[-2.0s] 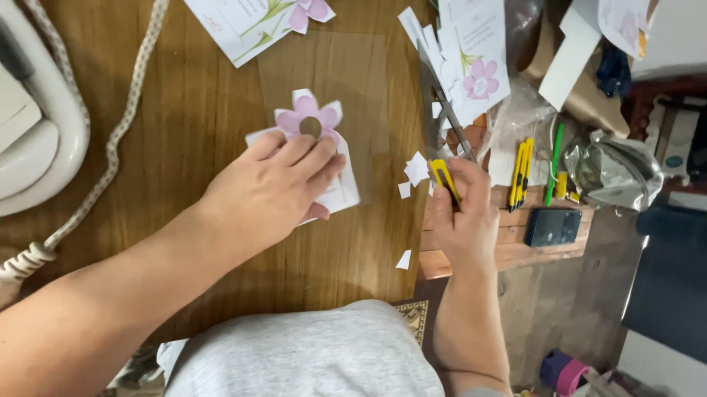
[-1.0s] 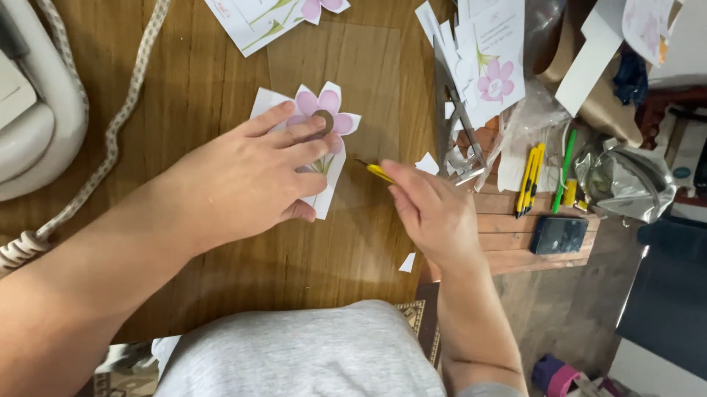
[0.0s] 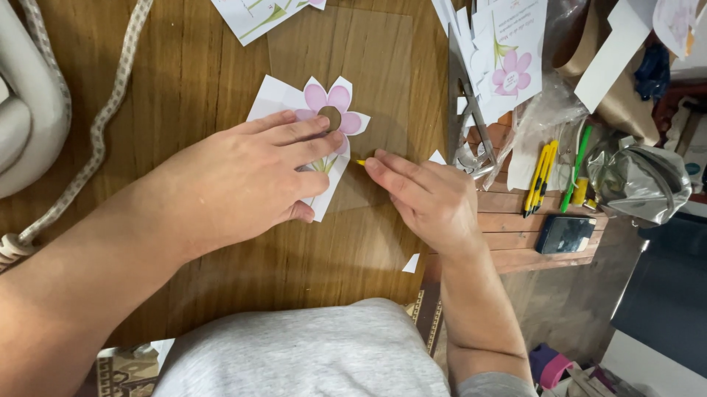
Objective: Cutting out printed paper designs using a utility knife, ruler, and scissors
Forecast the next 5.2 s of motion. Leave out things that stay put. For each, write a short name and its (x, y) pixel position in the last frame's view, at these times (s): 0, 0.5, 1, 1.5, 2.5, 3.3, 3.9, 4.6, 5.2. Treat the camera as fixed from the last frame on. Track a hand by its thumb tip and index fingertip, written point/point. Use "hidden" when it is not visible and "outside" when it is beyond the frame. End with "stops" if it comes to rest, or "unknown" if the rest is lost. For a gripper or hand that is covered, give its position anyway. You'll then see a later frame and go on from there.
pink flower card with a cut-out center: (300, 147) (291, 142) (279, 132) (284, 134) (283, 133) (287, 136) (311, 147) stops
yellow utility knife: (369, 165) (381, 163) (393, 176) (366, 180) (351, 181) (363, 179) (412, 171) (367, 176) (367, 176)
left hand: (308, 213)/(315, 182) (312, 211)/(311, 189) (297, 172)/(340, 146) (296, 176)/(332, 123) (302, 179)/(335, 120) (304, 180)/(321, 127) (323, 182)/(329, 128) (318, 180)/(323, 132) (321, 180)/(336, 128)
right hand: (392, 170)/(370, 166) (406, 169)/(383, 164) (405, 190)/(401, 169) (389, 196)/(372, 178) (377, 198)/(353, 182) (393, 180)/(365, 179) (411, 196)/(420, 157) (380, 202)/(374, 173) (384, 209)/(370, 182)

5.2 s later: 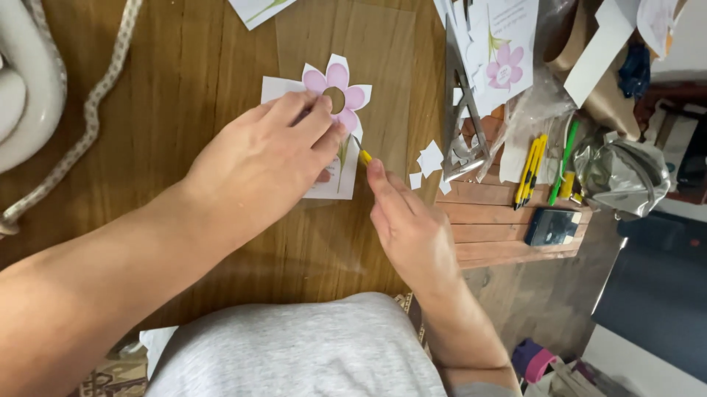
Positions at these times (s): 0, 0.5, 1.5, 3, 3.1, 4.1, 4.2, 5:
pink flower card with a cut-out center: (314, 132) (313, 134) (346, 134) (342, 122) (337, 122) (332, 116) stops
yellow utility knife: (369, 163) (421, 170) (488, 156) (424, 119) (423, 118) (450, 152) (455, 149) (457, 145)
smoky transparent triangular ruler: (462, 112) (462, 112) (485, 110) (388, 136) (385, 137) (388, 128) stops
left hand: (324, 166)/(341, 114) (327, 168)/(343, 119) (356, 191)/(366, 144) (362, 167)/(391, 152) (354, 161)/(386, 145) (338, 151)/(385, 130) stops
right hand: (385, 196)/(373, 169) (424, 196)/(433, 166) (448, 163)/(503, 116) (411, 126)/(420, 113) (406, 125)/(415, 109) (417, 165)/(444, 116) (420, 157)/(446, 112) (424, 154)/(449, 109)

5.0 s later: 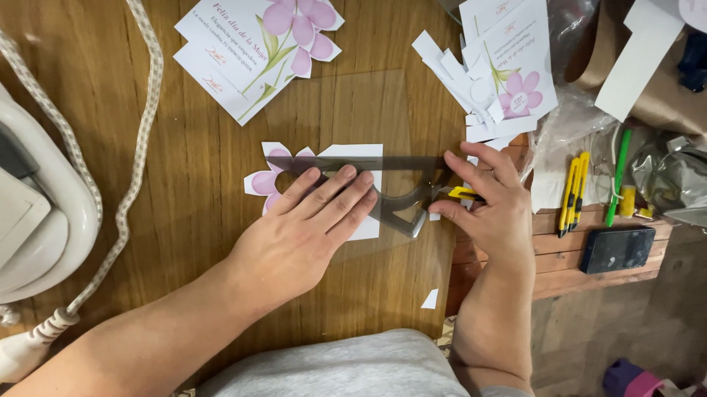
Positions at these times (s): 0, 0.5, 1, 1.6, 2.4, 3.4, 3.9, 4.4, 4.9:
pink flower card with a cut-out center: (321, 191) (321, 191) (321, 193) (321, 195) (315, 198) (319, 198) (323, 205) (327, 203) (326, 210)
yellow utility knife: (463, 193) (462, 194) (461, 194) (473, 186) (347, 163) (417, 161) (422, 187) (449, 190) (560, 196)
smoky transparent triangular ruler: (384, 187) (384, 188) (385, 189) (385, 192) (377, 193) (380, 193) (381, 211) (401, 185) (508, 147)
narrow white paper strip with a slanted end: hidden hidden hidden hidden hidden (356, 140) (419, 106) stops
left hand: (331, 225)/(373, 192) (329, 226)/(372, 194) (330, 225)/(374, 193) (329, 225)/(371, 195) (333, 226)/(371, 196) (328, 225)/(372, 195) (342, 224)/(364, 220) (332, 241)/(330, 207) (311, 223)/(306, 197)
right hand: (430, 205)/(450, 158) (430, 205)/(450, 158) (432, 202)/(450, 158) (453, 199)/(475, 145) (388, 148)/(349, 156) (437, 151)/(418, 159) (392, 214)/(404, 143) (424, 238)/(456, 190) (534, 202)/(551, 185)

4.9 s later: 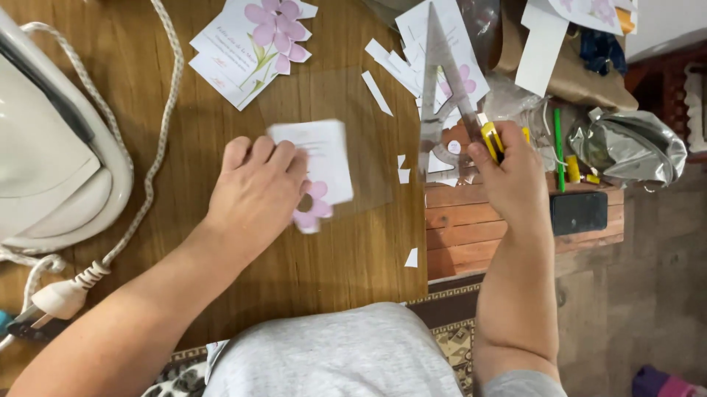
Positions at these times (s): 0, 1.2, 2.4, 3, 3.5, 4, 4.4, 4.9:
pink flower card with a cut-out center: (312, 171) (320, 172) (326, 160) stops
yellow utility knife: (492, 141) (391, 167) (411, 190) (393, 198) stops
smoky transparent triangular ruler: (446, 110) (349, 185) (351, 173) stops
left hand: (300, 184)/(294, 161) (330, 194)/(346, 180) (316, 189)/(339, 167) (315, 186)/(342, 162) (319, 184)/(339, 161) (313, 184)/(338, 162) stops
right hand: (473, 149)/(484, 136) (380, 178)/(380, 161) (396, 186)/(398, 172) (357, 232)/(393, 166) (358, 221)/(388, 172) stops

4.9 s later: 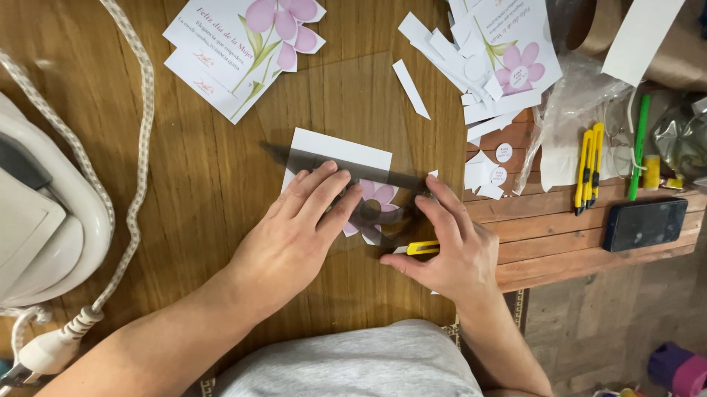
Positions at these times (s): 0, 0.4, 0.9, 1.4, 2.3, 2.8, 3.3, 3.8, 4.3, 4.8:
pink flower card with a cut-out center: (338, 185) (339, 185) (339, 185) (338, 185) (338, 187) (333, 191) (328, 191) (337, 192) (334, 203) (334, 210)
yellow utility knife: (423, 248) (423, 248) (423, 248) (423, 248) (423, 248) (331, 160) (318, 164) (448, 194) (445, 205) (435, 210)
smoky transparent triangular ruler: (365, 198) (364, 199) (364, 199) (363, 199) (366, 202) (364, 206) (361, 205) (367, 203) (368, 203) (379, 191)
long white paper strip: hidden hidden hidden hidden hidden hidden hidden (347, 151) (422, 132) (468, 136)
left hand: (323, 216)/(356, 188) (321, 217)/(356, 187) (326, 212)/(355, 188) (317, 215)/(354, 190) (323, 222)/(356, 193) (354, 263)/(364, 207) (352, 263)/(364, 204) (357, 267)/(361, 206) (363, 267)/(363, 210) (370, 260)/(359, 212)
right hand: (376, 255)/(423, 199) (376, 255)/(424, 199) (375, 256)/(422, 204) (374, 259)/(423, 206) (385, 283)/(428, 198) (380, 167)/(345, 151) (361, 173)/(329, 154) (477, 195)/(454, 185) (431, 210)/(440, 156) (406, 250)/(442, 195)

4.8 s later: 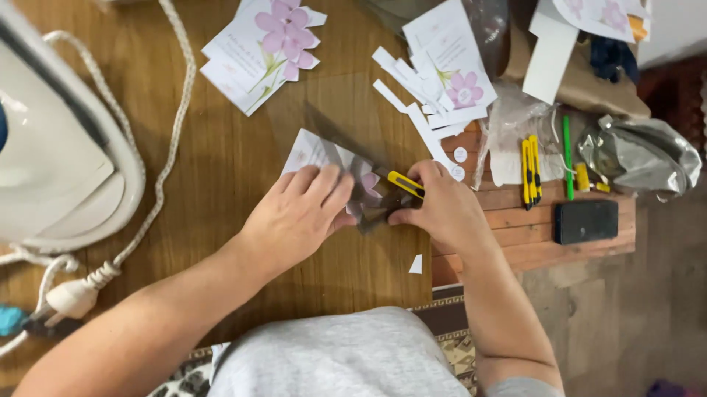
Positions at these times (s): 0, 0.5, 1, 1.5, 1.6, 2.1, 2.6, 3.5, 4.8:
yellow utility knife: (407, 184) (510, 171) (418, 163) (419, 202) (421, 206) stops
smoky transparent triangular ruler: (362, 176) (449, 140) (364, 179) stops
left hand: (356, 220)/(347, 176) (352, 238)/(335, 198) (332, 205)/(353, 175) (323, 201)/(357, 176) (328, 202)/(355, 179) (323, 196)/(359, 177) (327, 199)/(359, 177) (324, 198)/(359, 176) (320, 210)/(359, 178)
right hand: (386, 223)/(413, 180) (483, 172)/(491, 163) (411, 171)/(415, 166) (402, 203)/(405, 175) (399, 201)/(407, 178) stops

